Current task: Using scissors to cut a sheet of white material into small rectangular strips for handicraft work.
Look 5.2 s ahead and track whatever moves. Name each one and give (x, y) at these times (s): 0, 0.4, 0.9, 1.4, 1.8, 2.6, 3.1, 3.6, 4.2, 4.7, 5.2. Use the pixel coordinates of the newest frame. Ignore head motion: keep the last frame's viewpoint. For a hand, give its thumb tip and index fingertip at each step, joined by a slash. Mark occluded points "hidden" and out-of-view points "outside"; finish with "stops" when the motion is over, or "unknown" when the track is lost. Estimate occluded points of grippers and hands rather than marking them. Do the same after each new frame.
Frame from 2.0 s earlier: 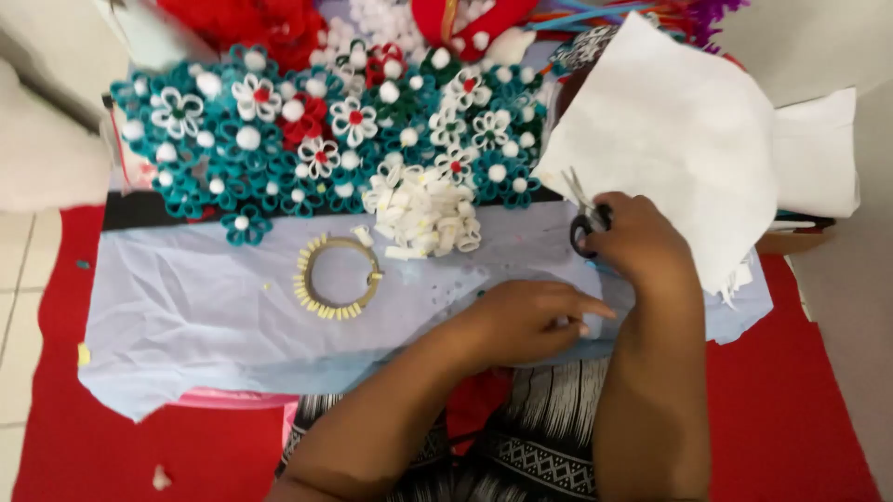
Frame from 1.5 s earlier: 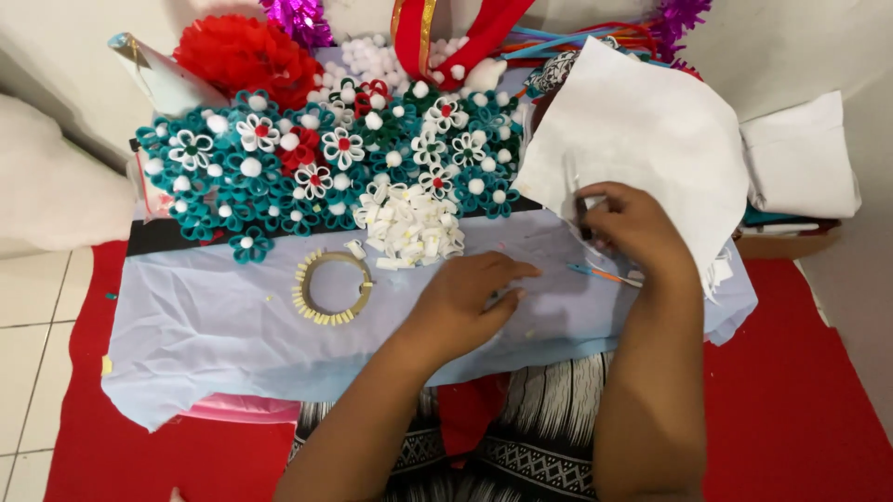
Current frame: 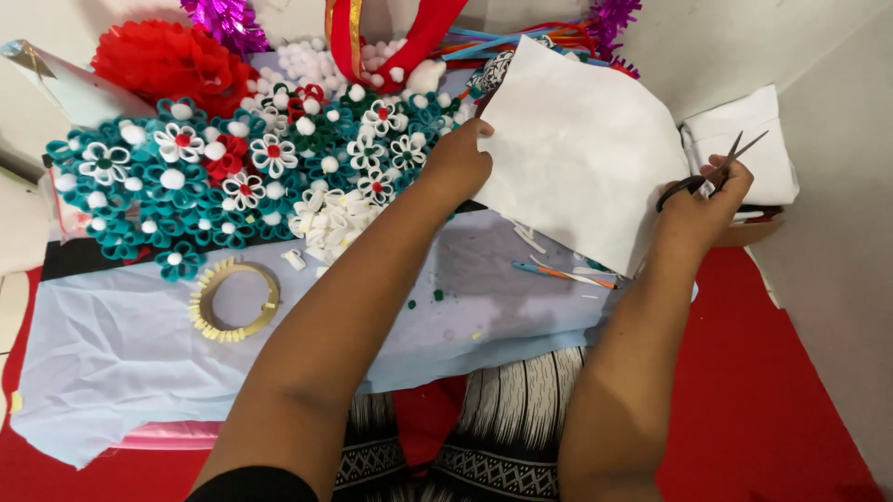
black-handled scissors: (717, 170) (735, 177) (766, 187) (818, 269) (595, 327) (644, 202) (694, 288) (536, 412) (514, 376) (518, 373) (522, 375)
large white felt sheet: (583, 151) (585, 154) (589, 167) (640, 166) (550, 198) (534, 202) (558, 221) (555, 228) (554, 233) (557, 237) (561, 238)
left hand: (476, 160)/(488, 135) (482, 146)/(506, 126) (485, 133)/(505, 103) (527, 79)/(552, 41) (513, 195)/(522, 169) (483, 254)/(480, 217) (488, 287)/(485, 233) (490, 314)/(493, 260) (484, 324)/(494, 292) (469, 323)/(494, 289) (464, 332)/(492, 290)
right hand: (676, 189)/(712, 159) (705, 188)/(746, 157) (717, 182)/(778, 161) (769, 213)/(834, 238) (556, 319)/(596, 297) (615, 212)/(644, 183) (657, 270)/(704, 257) (512, 415)/(509, 395) (493, 379)/(493, 373) (497, 376)/(498, 373) (501, 377)/(500, 373)

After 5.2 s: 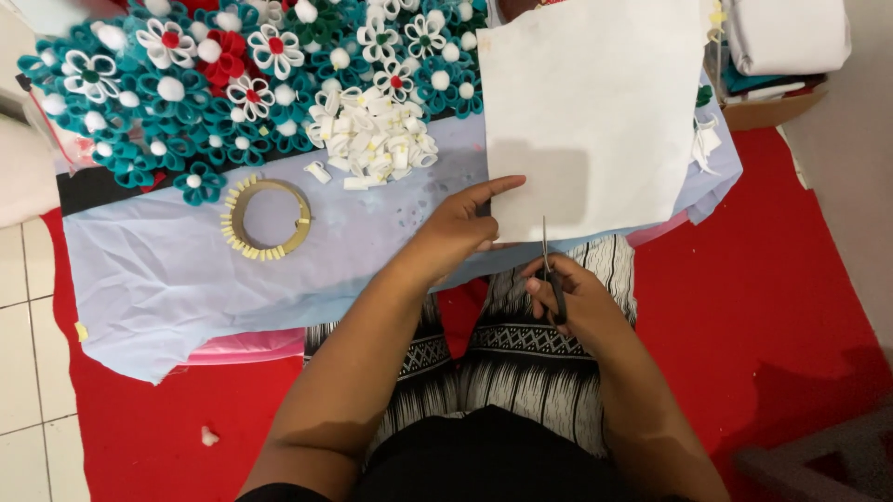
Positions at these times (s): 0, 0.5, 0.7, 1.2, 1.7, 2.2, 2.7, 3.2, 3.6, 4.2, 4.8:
black-handled scissors: (550, 273) (549, 269) (548, 266) (548, 266) (549, 257) (547, 252) (550, 248) (546, 237) (548, 234) (549, 212) (546, 202)
left hand: (487, 235)/(514, 186) (504, 229)/(518, 188) (518, 227)/(526, 184) (516, 229)/(518, 175) (523, 231)/(520, 177) (523, 229)/(510, 160) (519, 228)/(514, 164) (520, 234)/(508, 170) stops
right hand: (529, 277)/(527, 273) (527, 276)/(528, 271) (526, 275)/(528, 272) (525, 277)/(527, 274) (528, 262)/(529, 260) (526, 260)/(528, 259) (530, 249)/(530, 259) (521, 235)/(527, 250) (524, 230)/(531, 249) (520, 208)/(540, 237) (518, 195)/(533, 223)

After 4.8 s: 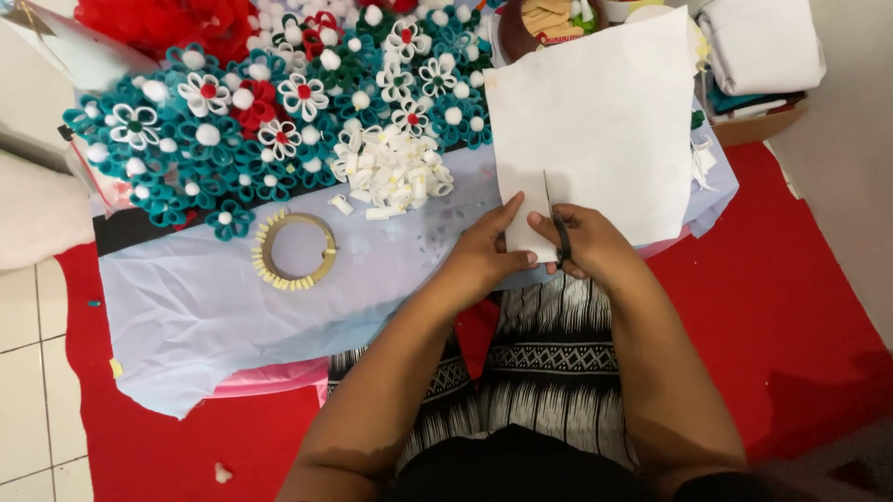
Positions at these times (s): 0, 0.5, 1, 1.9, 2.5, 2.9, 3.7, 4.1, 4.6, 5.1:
black-handled scissors: (555, 220) (547, 208) (544, 194) (540, 178) (540, 171) (538, 164) (534, 149) stops
right hand: (530, 215)/(544, 240) (522, 207)/(540, 230) (517, 193)/(537, 217) (514, 173)/(535, 198) (518, 169)/(534, 189) (515, 160)/(529, 178) (508, 148)/(526, 166) stops

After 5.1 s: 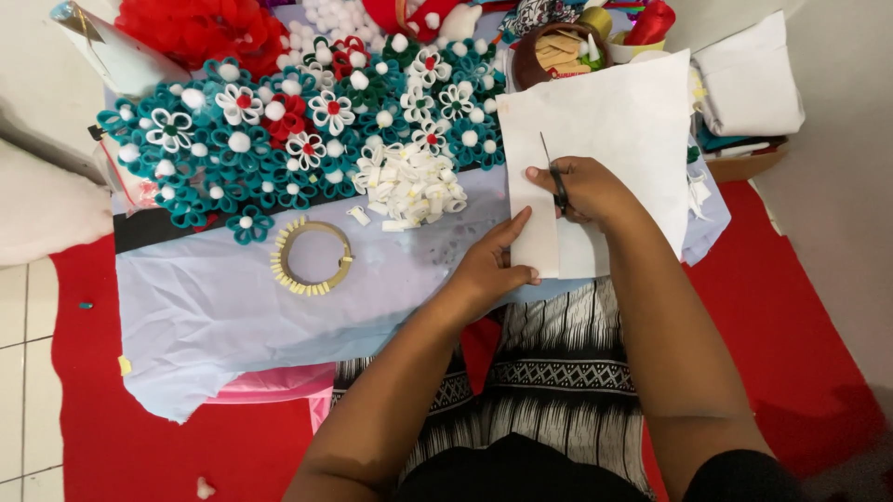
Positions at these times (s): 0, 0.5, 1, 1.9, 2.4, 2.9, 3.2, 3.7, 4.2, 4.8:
black-handled scissors: (554, 173) (556, 158) (557, 150) (554, 123) (551, 119) (548, 117) (554, 118) (600, 221) (650, 136) (609, 103)
large white felt sheet: (599, 166) (610, 163) (611, 160) (613, 161) (610, 162) (631, 168) stops
white felt strip: hidden hidden hidden (539, 186) (532, 184) (533, 185) (536, 185) (540, 215) (562, 223) (513, 164)
left hand: (537, 273)/(528, 209) (546, 277)/(537, 211) (545, 276)/(534, 208) (543, 277)/(534, 210) (541, 272)/(526, 207) (542, 279)/(532, 215) (544, 275)/(535, 210) (539, 264)/(540, 220) (513, 285)/(541, 251) (498, 188)/(493, 138)
right hand: (530, 170)/(546, 190) (534, 153)/(548, 175) (535, 149)/(550, 170) (528, 123)/(545, 140) (527, 119)/(541, 139) (521, 112)/(538, 132) (531, 121)/(541, 136) (572, 218)/(577, 217) (608, 146)/(631, 118) (564, 119)/(581, 88)

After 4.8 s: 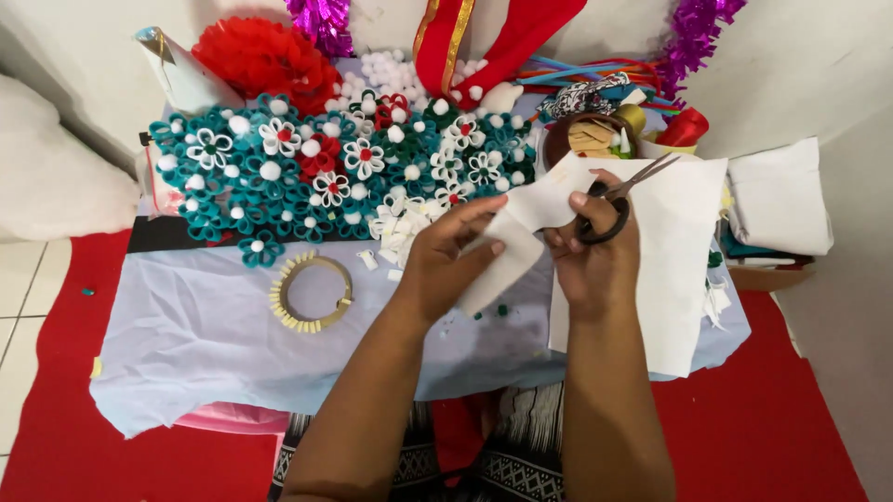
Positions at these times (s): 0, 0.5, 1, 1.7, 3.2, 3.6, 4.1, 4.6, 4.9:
black-handled scissors: (619, 191) (598, 196) (617, 191) (645, 198) (606, 203) (610, 205) (618, 207) (613, 202) (665, 197)
white felt strip: (519, 230) (508, 242) (537, 229) (544, 240) (525, 240) (525, 257) (520, 291) (521, 282) (549, 265)
left hand: (501, 250)/(505, 202) (475, 238)/(475, 190) (501, 243)/(509, 213) (510, 263)/(539, 238) (509, 243)/(519, 227) (517, 257)/(527, 248) (511, 257)/(518, 231) (518, 281)/(531, 261) (515, 283)/(536, 266)
right hand: (574, 198)/(595, 172) (552, 221)/(564, 192) (599, 204)/(604, 166) (605, 205)/(627, 183) (553, 205)/(576, 193) (554, 211)/(578, 197) (580, 216)/(591, 197) (560, 215)/(587, 198) (632, 208)/(653, 185)

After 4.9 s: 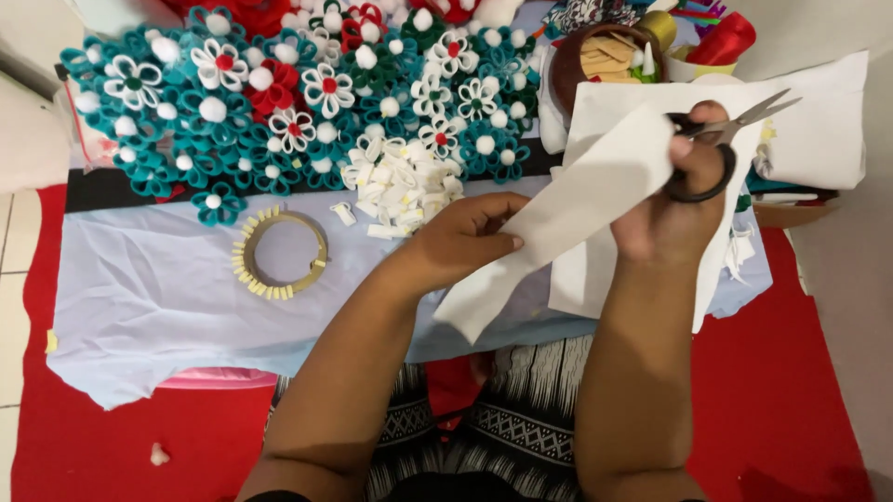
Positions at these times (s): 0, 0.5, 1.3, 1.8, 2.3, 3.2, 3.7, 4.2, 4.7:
black-handled scissors: (719, 134) (696, 134) (662, 142) (622, 161) (626, 146) (596, 148) (591, 229) (586, 232) (607, 191)
white felt strip: (558, 220) (564, 207) (527, 190) (533, 187) (491, 173) (457, 156) (451, 160) (444, 153) (453, 163)
left hand: (516, 241)/(542, 220) (514, 241)/(524, 229) (483, 215)/(474, 197) (526, 217)/(521, 195) (453, 206)/(481, 147) (425, 146)/(458, 143) (432, 154)/(446, 141) (426, 155)/(436, 136) (431, 154)/(447, 140)
right hand: (671, 148)/(704, 116) (626, 150)/(668, 129) (593, 131)/(637, 125) (570, 130)/(590, 134) (560, 145)/(597, 133) (533, 157)/(560, 128) (560, 247)/(607, 215) (583, 253)/(606, 217) (575, 206)/(619, 171)

